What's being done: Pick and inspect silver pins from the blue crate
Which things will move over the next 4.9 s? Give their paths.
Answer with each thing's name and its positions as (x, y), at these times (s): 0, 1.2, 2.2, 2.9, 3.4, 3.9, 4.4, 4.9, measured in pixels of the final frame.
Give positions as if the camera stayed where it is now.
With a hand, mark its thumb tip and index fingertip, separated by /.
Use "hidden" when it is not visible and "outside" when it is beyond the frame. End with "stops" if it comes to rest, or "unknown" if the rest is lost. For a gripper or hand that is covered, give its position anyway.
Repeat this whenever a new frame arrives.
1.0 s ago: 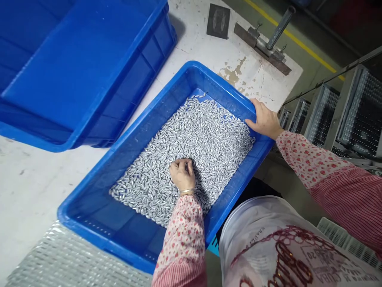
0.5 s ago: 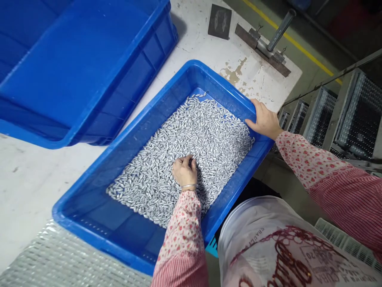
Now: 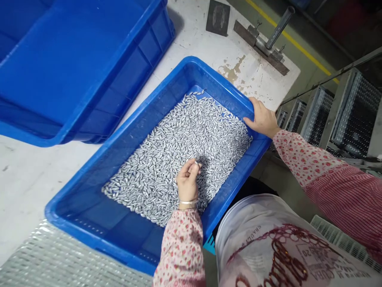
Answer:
blue crate of silver pins: (165, 161) (165, 163) (165, 164) (166, 165) (167, 170) (170, 165) stops
small silver pin: (196, 163) (200, 177) (197, 176) (198, 176) (221, 156) (249, 136) (248, 104) hidden
left hand: (198, 165)/(195, 160) (203, 180)/(200, 173) (200, 179)/(195, 171) (201, 178)/(196, 172) (225, 157)/(217, 153) (259, 135)/(245, 136) (224, 159)/(216, 160) (221, 159)/(207, 151)
right hand: (245, 118)/(249, 97) (246, 119)/(249, 95) (245, 119)/(249, 97) (246, 118)/(249, 97) (246, 116)/(245, 99) (259, 136)/(255, 136) (251, 106)/(250, 105) (259, 108)/(254, 106)

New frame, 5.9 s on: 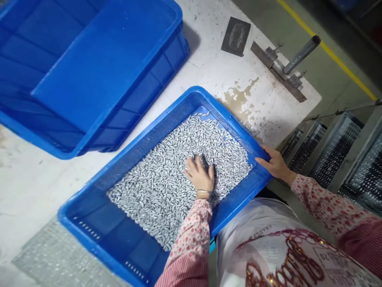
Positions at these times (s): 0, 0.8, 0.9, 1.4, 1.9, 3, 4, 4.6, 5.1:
blue crate of silver pins: (169, 184) (167, 183) (167, 181) (165, 181) (163, 181) (149, 194) stops
small silver pin: hidden hidden hidden hidden hidden (178, 150) (209, 173) stops
left hand: (212, 166)/(198, 157) (177, 139)/(177, 139) (178, 140)/(176, 141) (178, 138)/(176, 139) (179, 139)/(179, 138) (182, 149)/(182, 149) (205, 177)/(208, 177) stops
right hand: (256, 159)/(255, 150) (256, 159)/(255, 150) (256, 159)/(255, 150) (256, 158)/(255, 150) (255, 159)/(254, 150) (254, 162)/(255, 152) (211, 178)/(213, 174) stops

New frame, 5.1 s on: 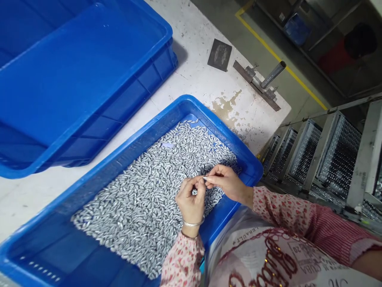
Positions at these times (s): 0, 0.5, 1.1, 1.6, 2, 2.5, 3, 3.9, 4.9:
right hand: (206, 179)/(210, 178) (209, 175)/(212, 174) (205, 178)/(210, 179) (206, 176)/(210, 177) (206, 178)/(210, 178) (206, 178)/(210, 179) (206, 179)/(209, 179) (207, 177)/(210, 178) (204, 179)/(204, 183)

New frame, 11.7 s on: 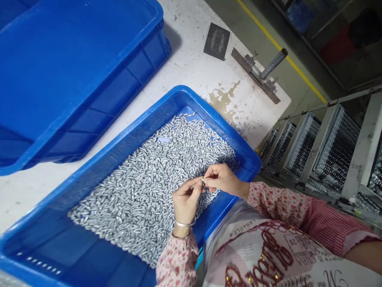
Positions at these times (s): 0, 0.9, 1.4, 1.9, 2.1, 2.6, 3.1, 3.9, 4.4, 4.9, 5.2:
small silver pin: (203, 183) (202, 183) (201, 179) (202, 178) (201, 178) (200, 179) (200, 178) (201, 172) (234, 122) hidden hidden
left hand: (202, 183)/(202, 179) (200, 182)/(202, 179) (201, 180)/(202, 178) (200, 180)/(202, 177) (199, 179)/(201, 178) (200, 179)/(201, 178) (198, 181)/(200, 178) (193, 172)/(196, 173) (165, 146)/(164, 143) (165, 143)/(166, 144) (187, 155)/(187, 155)
right hand: (204, 183)/(206, 181) (203, 182)/(205, 181) (202, 181)/(205, 181) (201, 179)/(206, 179) (199, 180)/(205, 180) (200, 181)/(204, 180) (200, 179)/(204, 180) (203, 172)/(207, 174) (233, 121)/(235, 121) (242, 118)/(243, 116) (203, 157)/(201, 154)

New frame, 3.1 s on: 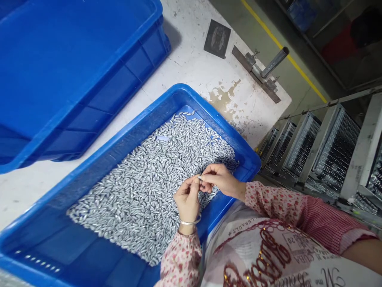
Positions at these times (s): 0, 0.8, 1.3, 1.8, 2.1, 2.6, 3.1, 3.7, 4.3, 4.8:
small silver pin: (199, 177) (201, 171) (234, 121) hidden hidden hidden hidden hidden hidden hidden
small silver pin: hidden hidden hidden hidden (188, 153) (199, 166) (203, 171) (204, 176) stops
left hand: (197, 180)/(200, 177) (193, 172)/(196, 172) (165, 144)/(163, 142) (165, 142)/(166, 143) (186, 154)/(186, 154) (198, 171)/(195, 167) (201, 176)/(201, 171) (201, 178)/(202, 180) (203, 178)/(203, 183) (204, 178)/(202, 173)
right hand: (199, 178)/(203, 179) (203, 171)/(206, 173) (233, 120)/(235, 120) (242, 117)/(243, 116) (202, 156)/(200, 154) (200, 167)/(200, 167) (203, 174)/(203, 171) (206, 177)/(204, 176) stops

